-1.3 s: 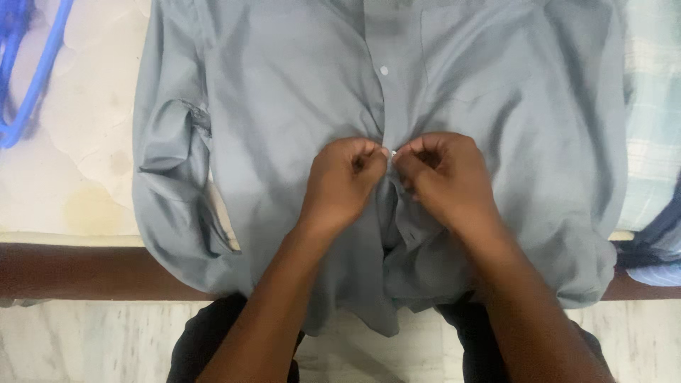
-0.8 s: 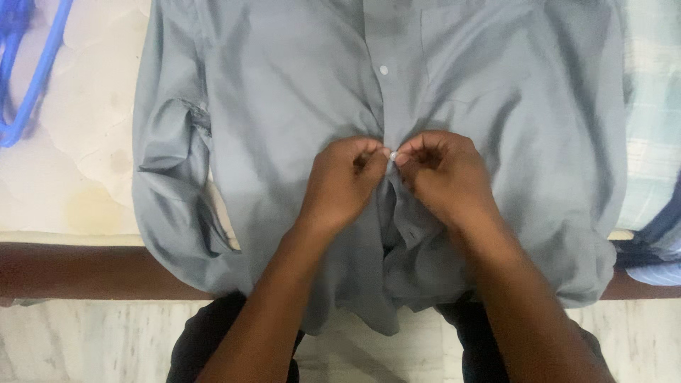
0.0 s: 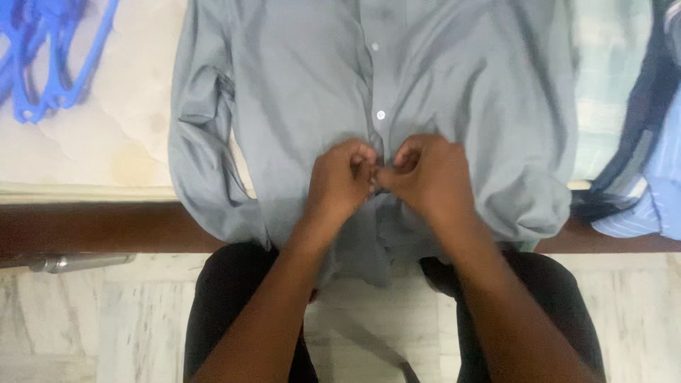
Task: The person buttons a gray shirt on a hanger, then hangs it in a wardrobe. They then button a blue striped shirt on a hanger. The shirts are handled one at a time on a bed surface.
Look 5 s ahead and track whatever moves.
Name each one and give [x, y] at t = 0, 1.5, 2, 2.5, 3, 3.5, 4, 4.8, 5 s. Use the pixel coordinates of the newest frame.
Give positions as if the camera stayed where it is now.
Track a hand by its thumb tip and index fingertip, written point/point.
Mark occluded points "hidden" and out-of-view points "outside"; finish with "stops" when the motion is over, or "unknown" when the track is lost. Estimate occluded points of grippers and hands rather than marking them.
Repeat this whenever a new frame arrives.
gray button-up shirt: [377, 64] [386, 75] stops
left hand: [371, 158]/[372, 155] [387, 187]/[388, 190] [389, 186]/[394, 191] [388, 186]/[394, 187] [388, 183]/[393, 189] [397, 185]/[399, 189] [392, 182]/[395, 198] [381, 179]/[389, 182] [406, 204]/[381, 191]
right hand: [377, 172]/[398, 168] [409, 191]/[412, 190] [402, 195]/[399, 191] [401, 196]/[394, 189] [405, 198]/[398, 186] [398, 191]/[402, 191] [401, 183]/[400, 195] [406, 201]/[413, 199] [421, 193]/[421, 190]

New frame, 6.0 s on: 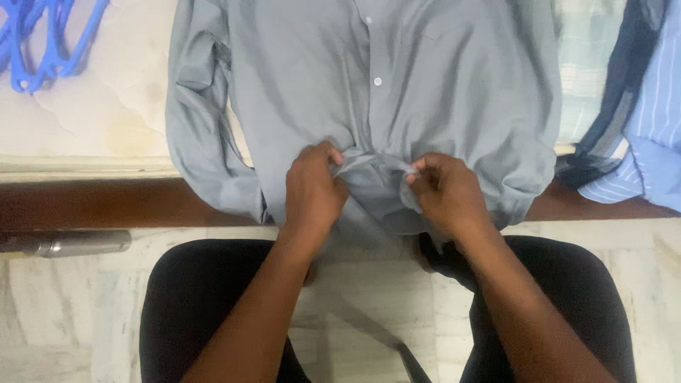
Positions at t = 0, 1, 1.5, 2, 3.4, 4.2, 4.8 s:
left hand: [333, 178]/[338, 162] [362, 200]/[347, 196] [349, 195]/[341, 192] [344, 203]/[343, 187] [391, 211]/[384, 205] stops
right hand: [408, 172]/[413, 175] [405, 184]/[418, 181] [407, 185]/[416, 178] [413, 193]/[399, 196] [403, 193]/[406, 185] [400, 201]/[410, 176] [405, 204]/[409, 177]

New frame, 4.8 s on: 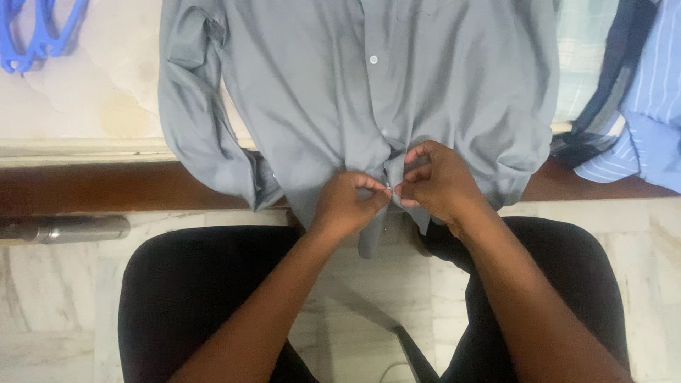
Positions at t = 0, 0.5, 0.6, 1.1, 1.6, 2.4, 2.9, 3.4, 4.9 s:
gray button-up shirt: [369, 34] [370, 36] [370, 35] [374, 34] [369, 36] [370, 33] [366, 26] [369, 39] [367, 12]
left hand: [388, 196]/[383, 196] [390, 194]/[387, 196] [390, 196]/[386, 198] [386, 190]/[385, 188] [389, 186]/[389, 186] [387, 180]/[386, 185] [385, 176]/[383, 177] [331, 118]/[325, 119] outside
right hand: [400, 190]/[406, 163] [400, 189]/[405, 164] [401, 189]/[406, 165] [398, 186]/[400, 164] [394, 184]/[406, 163] [400, 182]/[419, 152] [400, 177]/[409, 157] [434, 129]/[438, 117] outside

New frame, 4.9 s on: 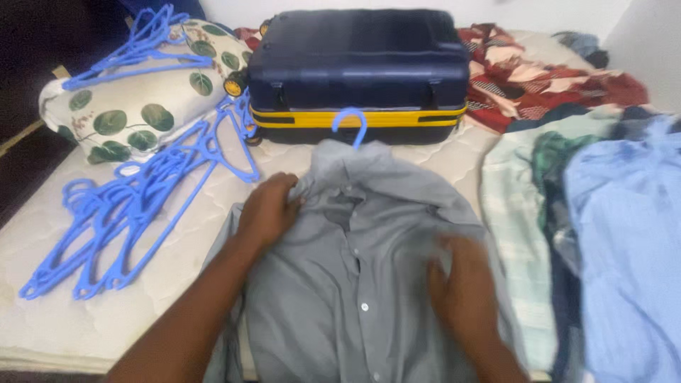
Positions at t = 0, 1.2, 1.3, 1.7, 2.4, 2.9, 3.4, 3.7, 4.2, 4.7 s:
gray button-up shirt: [360, 293] [379, 305] [369, 302] [358, 311] [360, 295] [359, 315] [362, 326] [350, 324] [353, 307] [340, 306]
blue plastic hanger: [354, 138] outside [393, 6] [413, 24] [388, 62] [408, 35] [409, 32] [362, 49] [354, 81] [333, 73]
left hand: [300, 205]/[295, 186] [266, 135]/[244, 54] [288, 112]/[263, 68] [288, 107]/[265, 75] [287, 110]/[264, 77] [287, 102]/[270, 70] [275, 109]/[258, 28] [326, 76]/[267, 56] [270, 76]/[276, 94] [267, 58]/[287, 74]
right hand: [434, 266]/[442, 242] [608, 111]/[590, 62] [585, 121]/[573, 74] [498, 59]/[518, 82] [526, 72]/[485, 74] [585, 62]/[589, 12] [466, 110]/[468, 94] [450, 111]/[451, 85] [459, 106]/[449, 77] [453, 92]/[448, 64]

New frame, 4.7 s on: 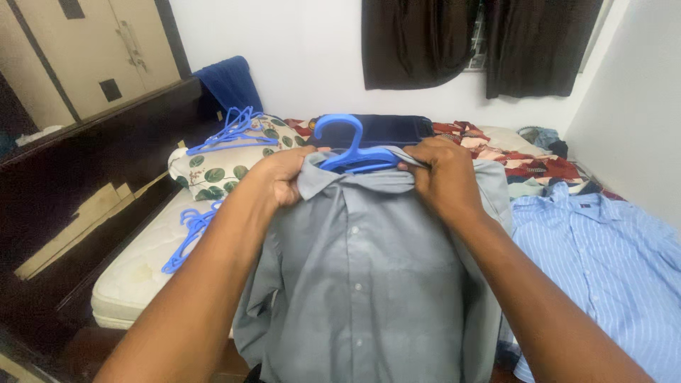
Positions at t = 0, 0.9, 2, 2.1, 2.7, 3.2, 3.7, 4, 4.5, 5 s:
gray button-up shirt: [362, 279] [362, 288] [349, 288] [352, 287] [346, 282] [351, 294] stops
blue plastic hanger: [354, 156] [360, 152] [355, 154] [359, 152] [351, 135] [349, 158] [350, 150] [349, 152] [357, 154] [360, 149]
left hand: [323, 148]/[333, 154] [341, 182]/[339, 161] [337, 166]/[326, 155] [341, 163]/[330, 152] [334, 152]/[324, 136] [340, 182]/[323, 162] [326, 187]/[327, 157] [326, 183]/[326, 164] [324, 197]/[322, 180] [309, 185]/[303, 165]
right hand: [407, 161]/[402, 150] [404, 166]/[401, 157] [406, 156]/[404, 171] [411, 153]/[404, 168] [427, 141]/[436, 150] [414, 168]/[404, 169] [425, 178]/[412, 176] [409, 192]/[405, 158] [403, 180]/[413, 178] [408, 184]/[408, 170]

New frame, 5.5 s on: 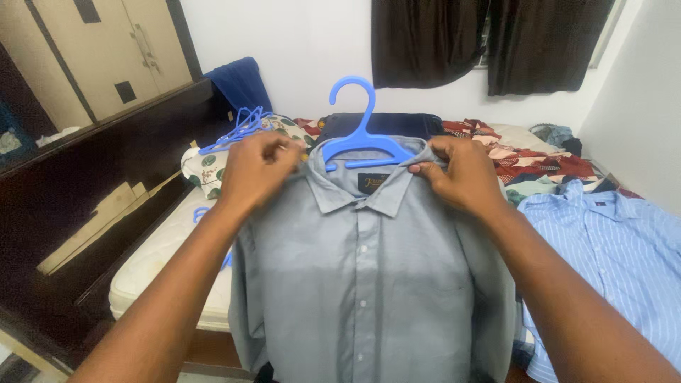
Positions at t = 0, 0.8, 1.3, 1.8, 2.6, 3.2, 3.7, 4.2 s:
gray button-up shirt: [364, 287] [366, 286] [365, 286] [360, 289] [359, 294] [360, 287] [328, 309] [189, 285]
blue plastic hanger: [362, 141] [359, 148] [356, 147] [354, 144] [358, 145] [354, 149] [285, 162] [92, 118]
left hand: [300, 146]/[294, 152] [309, 136]/[290, 132] [311, 165]/[312, 165] [312, 158]/[306, 139] [311, 163]/[306, 135] [302, 180]/[298, 164] [234, 189]/[230, 181] outside
right hand: [411, 169]/[422, 162] [405, 174]/[420, 169] [403, 172]/[413, 162] [400, 172]/[410, 159] [405, 173]/[412, 167] [404, 177]/[411, 168] [370, 196]/[374, 189] [255, 174]/[255, 165]

